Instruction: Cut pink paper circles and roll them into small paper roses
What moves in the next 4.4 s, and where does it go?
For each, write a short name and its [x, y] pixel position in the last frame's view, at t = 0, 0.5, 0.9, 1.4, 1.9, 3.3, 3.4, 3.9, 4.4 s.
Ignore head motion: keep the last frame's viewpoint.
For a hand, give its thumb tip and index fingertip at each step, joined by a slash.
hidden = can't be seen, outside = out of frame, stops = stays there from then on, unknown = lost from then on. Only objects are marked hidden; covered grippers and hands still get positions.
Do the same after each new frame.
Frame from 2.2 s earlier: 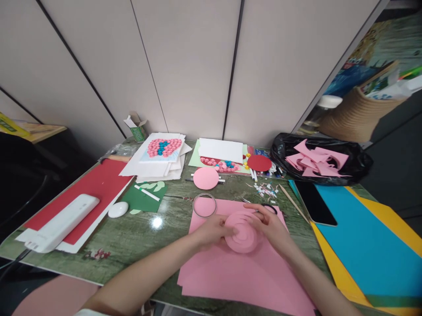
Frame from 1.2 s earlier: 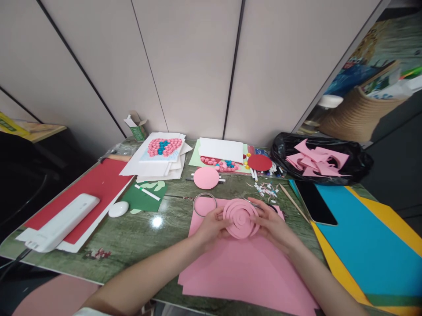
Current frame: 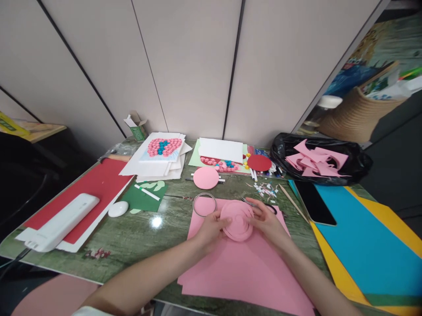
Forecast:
pink paper spiral: [237, 220] [241, 226] [240, 222] [241, 232] stops
thin roll of tape: [204, 205] [204, 205] [204, 205] [204, 202] [237, 214] [230, 209] [230, 209] [228, 209] [229, 213]
left hand: [236, 219]/[236, 216] [235, 220]/[235, 217] [232, 217]/[232, 204] [206, 213]/[208, 212] [239, 227]/[238, 223] [238, 227]/[238, 224] [238, 228]/[238, 223] [237, 226]/[238, 224] [240, 231]/[239, 230]
right hand: [247, 216]/[247, 200] [246, 216]/[243, 199] [247, 216]/[245, 199] [254, 214]/[248, 203] [249, 220]/[245, 206] [249, 226]/[246, 224] [250, 226]/[247, 224] [249, 225]/[242, 221] [247, 225]/[247, 229]

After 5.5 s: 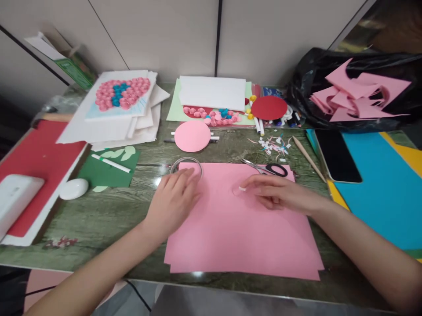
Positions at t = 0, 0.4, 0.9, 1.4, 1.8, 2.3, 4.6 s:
left hand: [200, 194]/[200, 180] [220, 208]/[231, 196] [221, 209]/[232, 196] [222, 208]/[231, 196] [222, 208]/[232, 196] [221, 207]/[232, 195] [223, 205]/[233, 195]

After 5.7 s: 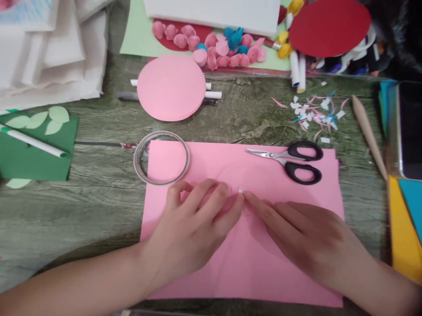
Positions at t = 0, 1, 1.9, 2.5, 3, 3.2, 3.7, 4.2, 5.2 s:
pink paper spiral: [240, 190] [240, 190] [238, 189] [234, 193] [239, 204] [252, 228] [259, 226] [258, 226] [238, 233]
black-handled scissors: [288, 159] [288, 159] [288, 159] [288, 159] [288, 159] [288, 159] [288, 159] [288, 159] [342, 228]
left hand: [220, 213]/[238, 198] [232, 214]/[238, 195] [230, 158]/[228, 150] [233, 164]/[232, 166] [257, 194]/[258, 175] [276, 224]/[267, 198] [288, 249]/[284, 209] [292, 225]/[270, 221] [263, 211]/[253, 214]
right hand: [272, 220]/[249, 197] [268, 214]/[249, 196] [265, 225]/[244, 199] [261, 228]/[242, 197] [256, 204]/[254, 208] [308, 203]/[286, 204] [300, 228]/[289, 230] [319, 210]/[299, 212] [382, 247]/[323, 220]

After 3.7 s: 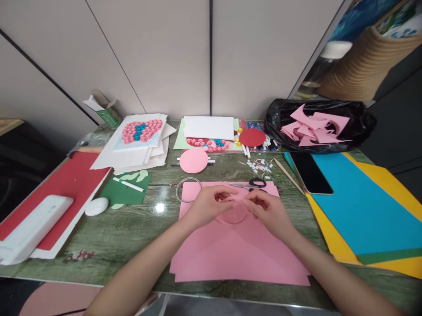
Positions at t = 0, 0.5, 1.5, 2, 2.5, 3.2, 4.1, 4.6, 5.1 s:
pink paper spiral: [233, 207] [233, 207] [225, 207] [224, 207] [224, 207] [223, 206] [220, 204] stops
black-handled scissors: [251, 185] [251, 185] [258, 200] [262, 203] stops
left hand: [238, 204]/[239, 196] [235, 194]/[234, 200] [226, 190]/[228, 199] [223, 189]/[225, 198] [223, 189]/[226, 197] [222, 189]/[222, 199] [226, 190]/[227, 197] stops
right hand: [244, 201]/[244, 207] [248, 194]/[247, 200] [262, 200]/[257, 203] [266, 205]/[264, 210] [265, 205]/[268, 213] [263, 205]/[266, 213] [263, 206]/[267, 215] [265, 206]/[263, 211] [264, 206]/[262, 210]

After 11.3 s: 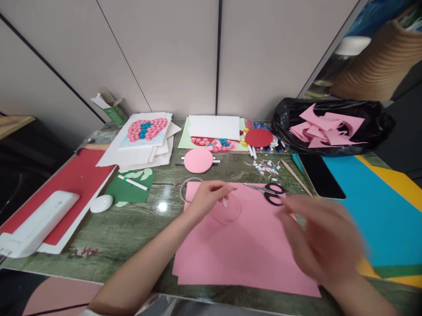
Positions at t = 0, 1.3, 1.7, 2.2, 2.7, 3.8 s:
pink paper spiral: [226, 205] [233, 207] stops
left hand: [233, 187]/[235, 194] [238, 193]/[239, 197] [244, 197]/[244, 200] [243, 198]/[242, 200] stops

